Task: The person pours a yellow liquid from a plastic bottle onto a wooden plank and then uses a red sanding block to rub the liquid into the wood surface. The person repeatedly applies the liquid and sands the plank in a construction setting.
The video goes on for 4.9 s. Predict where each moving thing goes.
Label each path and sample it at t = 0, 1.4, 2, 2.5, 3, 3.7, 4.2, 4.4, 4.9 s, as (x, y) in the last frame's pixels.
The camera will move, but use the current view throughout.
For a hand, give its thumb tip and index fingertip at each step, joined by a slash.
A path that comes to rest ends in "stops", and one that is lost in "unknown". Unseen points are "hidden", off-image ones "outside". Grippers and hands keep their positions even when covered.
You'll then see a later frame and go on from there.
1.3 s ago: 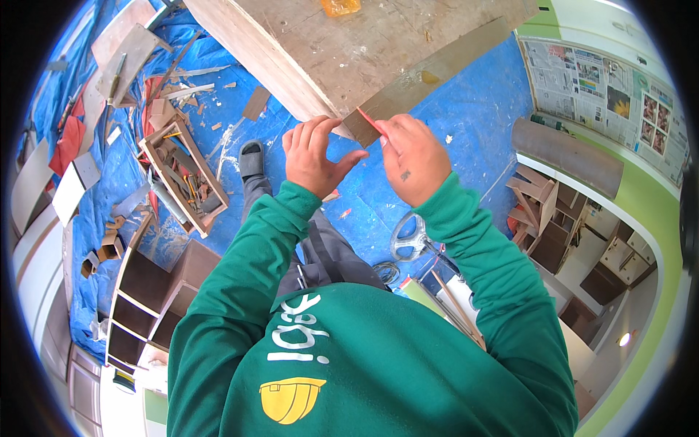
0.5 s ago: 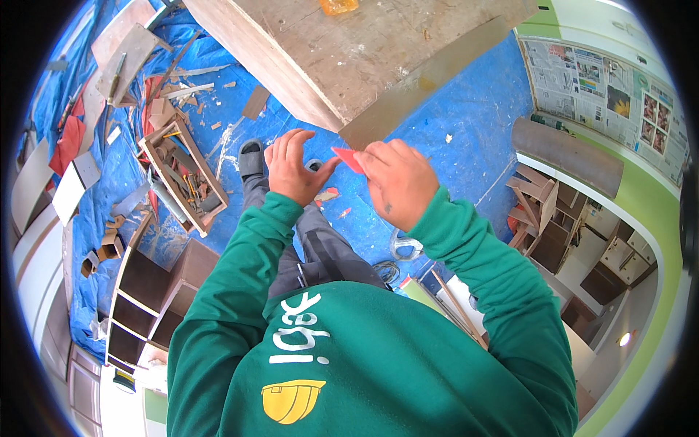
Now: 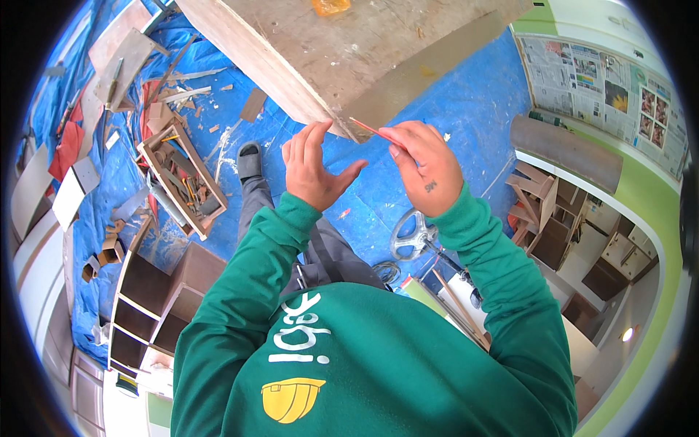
red plastic spreader card: (377, 132) (410, 139) (389, 125) (394, 140) (417, 119) (379, 119) (377, 120) (387, 123) (392, 120)
left hand: (360, 166)/(330, 121) (357, 149)/(340, 114) (355, 151)/(338, 116) (351, 151)/(339, 116) (360, 153)/(343, 117) (360, 152)/(332, 118) (358, 151)/(327, 116) (358, 151)/(325, 116) (359, 153)/(337, 116)
right hand: (396, 152)/(385, 133) (423, 161)/(405, 136) (407, 148)/(388, 126) (418, 161)/(390, 143) (438, 144)/(416, 119) (394, 145)/(374, 122) (392, 150)/(369, 126) (405, 152)/(378, 131) (412, 146)/(390, 118)

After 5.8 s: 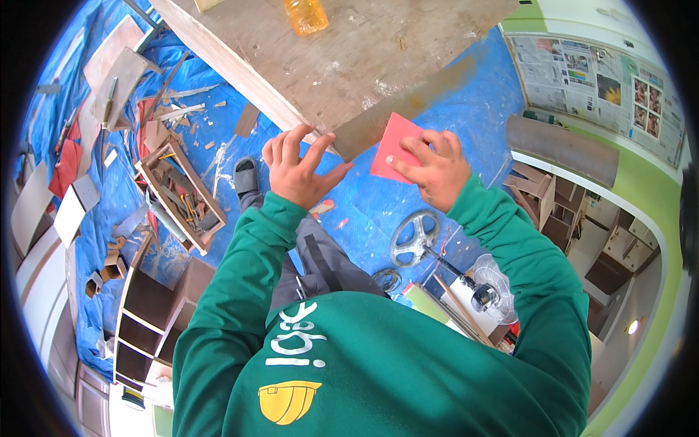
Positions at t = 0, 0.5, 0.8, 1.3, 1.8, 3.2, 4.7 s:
red plastic spreader card: (399, 149) (385, 154) (385, 147) (387, 144) (486, 208) (472, 139) (444, 87)
long brown laminate strip: (407, 105) (390, 129) (387, 122) (380, 125) (461, 133) (413, 90) (417, 62)
left hand: (343, 166)/(332, 137) (343, 163)/(335, 126) (353, 157)/(364, 114) (372, 127)/(407, 106) (441, 134)/(473, 97) (334, 158)/(315, 117) (344, 159)/(322, 125)
right hand: (420, 174)/(394, 161) (408, 170)/(386, 156) (399, 166)/(381, 149) (401, 167)/(385, 153) (485, 228)/(489, 210) (489, 138)/(477, 125) (452, 92)/(446, 85)

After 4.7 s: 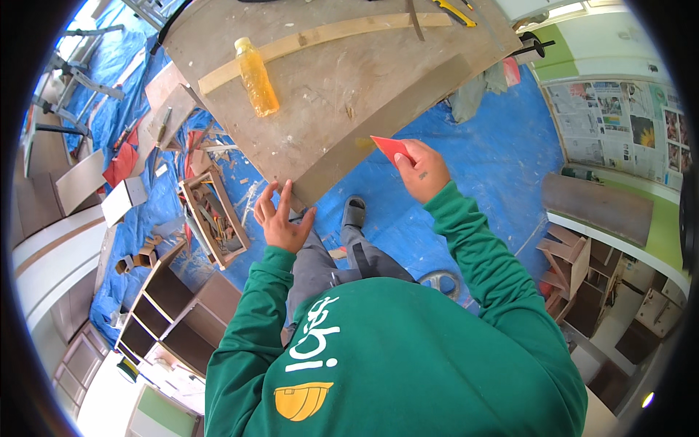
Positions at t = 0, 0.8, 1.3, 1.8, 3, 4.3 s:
red plastic spreader card: (392, 150) (366, 149) (374, 141) (358, 146) (339, 175) (357, 185)
long brown laminate strip: (380, 126) (373, 131) (371, 132) (369, 134) stops
right hand: (399, 154)/(396, 147) (372, 158)/(376, 158) (377, 147)/(381, 146) (365, 163)/(365, 156) (345, 183)/(341, 175) (375, 200)/(364, 183)

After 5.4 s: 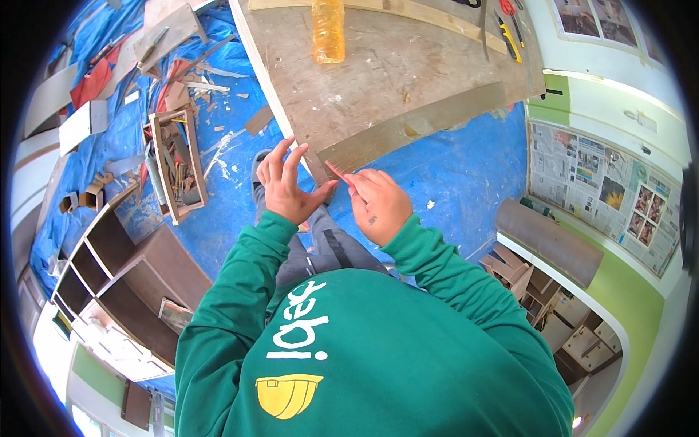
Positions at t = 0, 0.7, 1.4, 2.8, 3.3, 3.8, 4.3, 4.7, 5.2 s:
red plastic spreader card: (341, 175) (345, 171) (351, 176) (418, 133) (411, 135) (435, 162) (411, 139) (406, 138) (422, 141)
left hand: (332, 185)/(305, 145) (331, 189)/(300, 147) (323, 186)/(319, 155) stops
right hand: (354, 194)/(350, 175) (365, 192)/(353, 171) (370, 191)/(356, 179) (437, 146)/(424, 130) (432, 146)/(414, 132) (452, 165)/(436, 160) (420, 157)/(410, 136) (413, 158)/(403, 137) (434, 160)/(421, 138)

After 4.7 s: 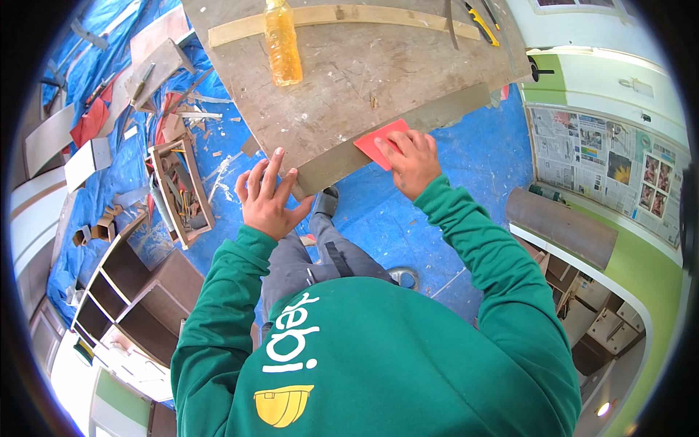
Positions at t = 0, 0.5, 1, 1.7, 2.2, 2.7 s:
red plastic spreader card: (383, 143) (396, 144) (446, 114) (448, 131) (494, 112) (425, 121)
right hand: (393, 162)/(379, 143) (412, 161)/(393, 142) (453, 119)/(449, 105) (464, 132)/(456, 120) (512, 119)/(506, 103) (423, 133)/(416, 114)

